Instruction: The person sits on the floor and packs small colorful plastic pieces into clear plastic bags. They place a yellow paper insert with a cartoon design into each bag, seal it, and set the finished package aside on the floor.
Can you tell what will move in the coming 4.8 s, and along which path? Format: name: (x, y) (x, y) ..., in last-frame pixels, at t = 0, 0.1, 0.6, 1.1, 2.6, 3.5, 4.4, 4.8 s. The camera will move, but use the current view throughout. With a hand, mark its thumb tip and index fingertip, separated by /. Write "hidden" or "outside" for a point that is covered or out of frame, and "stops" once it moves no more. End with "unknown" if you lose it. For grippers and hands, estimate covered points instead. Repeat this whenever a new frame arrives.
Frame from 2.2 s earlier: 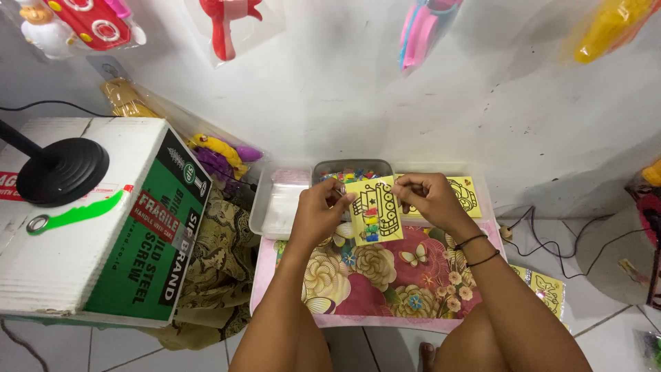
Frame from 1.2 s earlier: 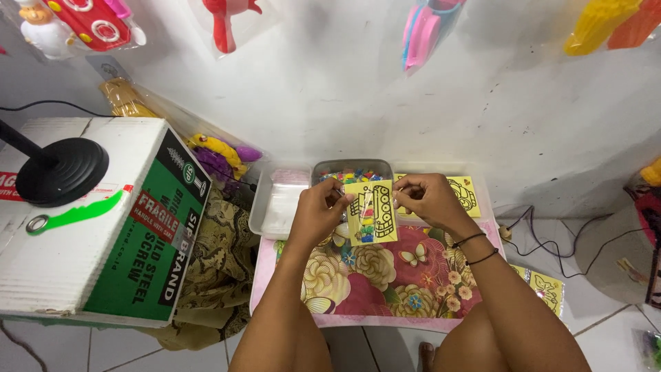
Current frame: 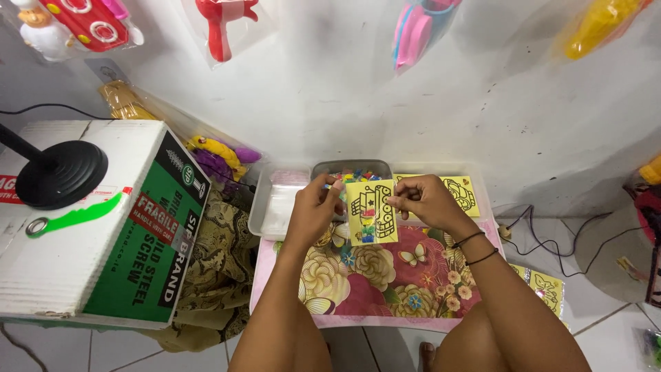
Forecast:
bagged yellow tank card with colorful pieces: (372, 212) (373, 211) (377, 209) (387, 203) outside outside stops
left hand: (339, 185)/(344, 190) (345, 192)/(345, 193) (349, 196)/(347, 192) (350, 195)/(348, 187) (352, 215)/(351, 201) (348, 214)/(348, 205) (349, 216)/(352, 206) (354, 219)/(355, 211)
right hand: (392, 202)/(395, 202) (392, 200)/(395, 202) (395, 198)/(396, 197) (403, 191)/(404, 191) outside (488, 355)/(509, 340) outside/(510, 364) outside

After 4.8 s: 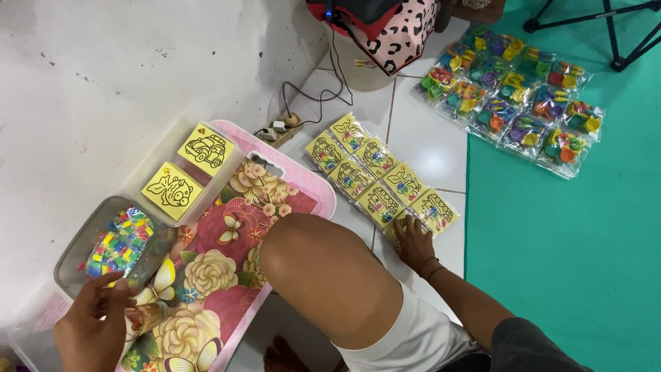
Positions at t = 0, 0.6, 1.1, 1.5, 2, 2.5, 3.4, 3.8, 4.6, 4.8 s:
clear plastic bag: hidden hidden hidden hidden hidden hidden (69, 297) (94, 273) (87, 300) (104, 294)
left hand: (123, 290)/(119, 280) (122, 293)/(122, 280) (83, 296)/(79, 285) (59, 341)/(59, 325) (115, 313)/(111, 314) (111, 313)/(112, 313) (62, 331)/(63, 304) (56, 327)/(62, 306) (51, 326)/(25, 298) (66, 319)/(46, 294)
right hand: (400, 240)/(399, 221) (393, 243)/(400, 214) (329, 152)/(330, 113) (150, 274)/(165, 254) (186, 291)/(191, 266) (184, 278)/(204, 248) (83, 201)/(131, 243) (136, 230)/(136, 223) (144, 239)/(138, 232) (131, 246)/(129, 241)

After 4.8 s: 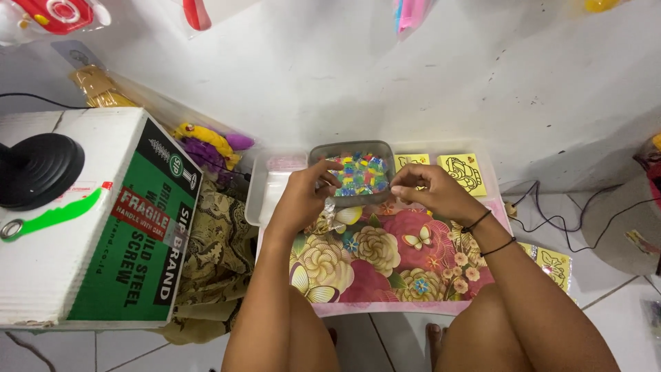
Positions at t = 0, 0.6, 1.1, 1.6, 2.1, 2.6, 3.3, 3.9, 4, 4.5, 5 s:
clear plastic bag: (356, 200) (364, 211) (364, 206) (355, 203) (357, 206) (354, 206) (353, 211) (350, 211) (351, 210) (350, 213) (346, 215)
left hand: (332, 192)/(343, 170) (354, 203)/(356, 203) (348, 198)/(347, 196) (343, 192)/(341, 193) (353, 197)/(354, 194) (352, 213)/(354, 197) (352, 202)/(353, 192) (349, 206)/(352, 194) stops
right hand: (397, 193)/(394, 186) (391, 198)/(391, 199) (397, 190)/(394, 186) (397, 180)/(392, 175) (389, 188)/(377, 186) (409, 165)/(375, 178) (458, 146)/(450, 147) (443, 184)/(454, 168) (440, 184)/(455, 167) (420, 191)/(435, 182) (436, 173)/(437, 174)

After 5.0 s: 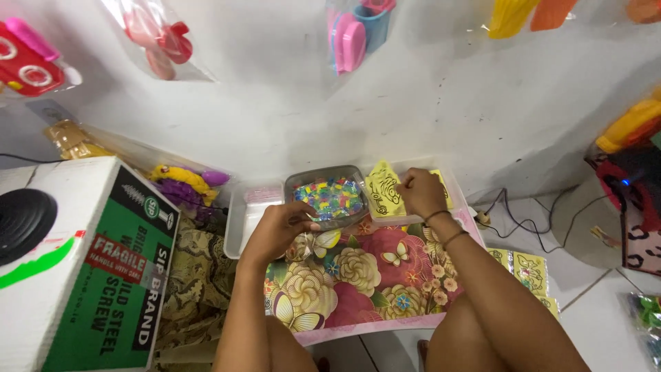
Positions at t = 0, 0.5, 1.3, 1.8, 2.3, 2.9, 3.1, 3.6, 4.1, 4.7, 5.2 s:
clear plastic bag: (315, 236) (320, 234) (325, 236) (329, 237) (329, 235) (332, 230) (333, 231) (332, 228) (329, 207) (334, 201) (333, 207)
yellow fish cartoon card: (384, 189) (370, 177) (368, 171) (369, 172) (366, 182) (370, 170) (365, 172) (363, 175) (337, 187) (320, 198) (309, 211)
left hand: (314, 228)/(317, 218) (314, 229)/(316, 218) (317, 233)/(317, 214) (318, 237)/(319, 224) (316, 229)/(318, 215) (314, 225)/(318, 213) (315, 225)/(320, 214) (314, 223)/(320, 210) stops
right hand: (399, 188)/(401, 189) (393, 187)/(402, 139) (389, 180)/(404, 139) (394, 174)/(407, 144) (394, 177)/(400, 150) (401, 163)/(414, 147) (397, 167)/(412, 151) (397, 167)/(410, 156) (382, 183)/(391, 178) (370, 190)/(372, 178) (366, 200)/(362, 188)

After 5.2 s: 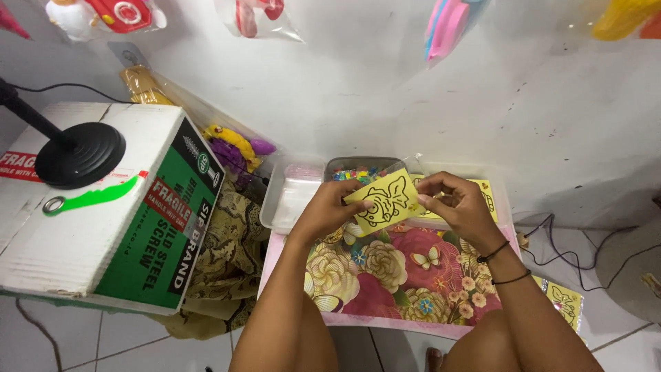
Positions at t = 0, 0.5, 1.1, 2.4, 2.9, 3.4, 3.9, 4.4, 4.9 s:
clear plastic bag: (384, 200) (380, 208) (391, 189) (393, 195) (394, 197) (390, 198) (381, 191) (363, 178) (352, 165)
yellow fish cartoon card: (384, 200) (377, 211) (388, 189) (387, 195) (387, 198) (384, 199) (373, 192) (355, 179) (344, 167)
left hand: (366, 208)/(368, 196) (373, 212)/(375, 202) (365, 197)/(368, 188) (364, 199)/(367, 196) (365, 199)/(368, 194) (362, 203)/(365, 193) (354, 193)/(354, 182) (339, 181)/(338, 171) (325, 171)/(325, 166)
right hand: (421, 199)/(419, 187) (413, 210)/(410, 196) (425, 193)/(426, 178) (418, 192)/(416, 196) (415, 195)/(422, 209) (411, 196)/(419, 211) (429, 184)/(424, 192) (436, 178)/(425, 184) (416, 192)/(416, 190)

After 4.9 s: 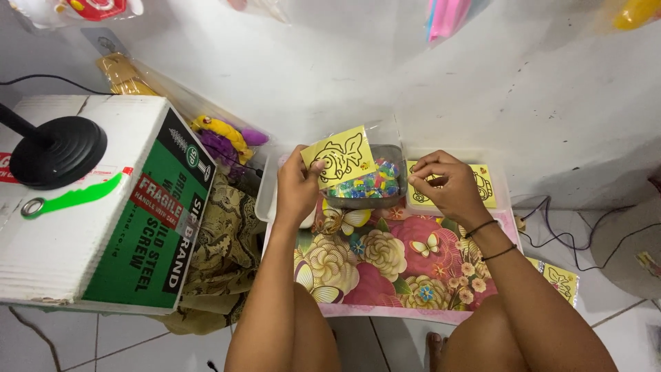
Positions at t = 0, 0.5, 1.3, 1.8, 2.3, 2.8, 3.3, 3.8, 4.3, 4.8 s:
clear plastic bag: (347, 155) (339, 148) (345, 155) (367, 178) (374, 183) (383, 192) (377, 192) stops
yellow fish cartoon card: (339, 157) (331, 152) (336, 158) (358, 178) (365, 184) (376, 192) (371, 193) (374, 195) (369, 198) (369, 196)
small packet of colorful pieces: hidden hidden (401, 170) (429, 174) (427, 176) (408, 179) (398, 181) (389, 183) stops
left hand: (319, 162)/(319, 156) (312, 158)/(311, 151) (315, 162)/(316, 159) (341, 176)/(341, 169) (345, 185)/(347, 178) (356, 196)/(358, 184) (362, 194)/(362, 179) (373, 196)/(369, 184) (372, 197)/(368, 189) (368, 194)/(365, 185)
right hand: (412, 181)/(412, 178) (371, 178)/(382, 186) (400, 181)/(402, 163) (435, 175)/(438, 147) (432, 178)/(437, 144) (418, 183)/(426, 153) (411, 183)/(422, 160) (407, 185)/(418, 163) (400, 190)/(409, 166) (403, 187)/(412, 161)

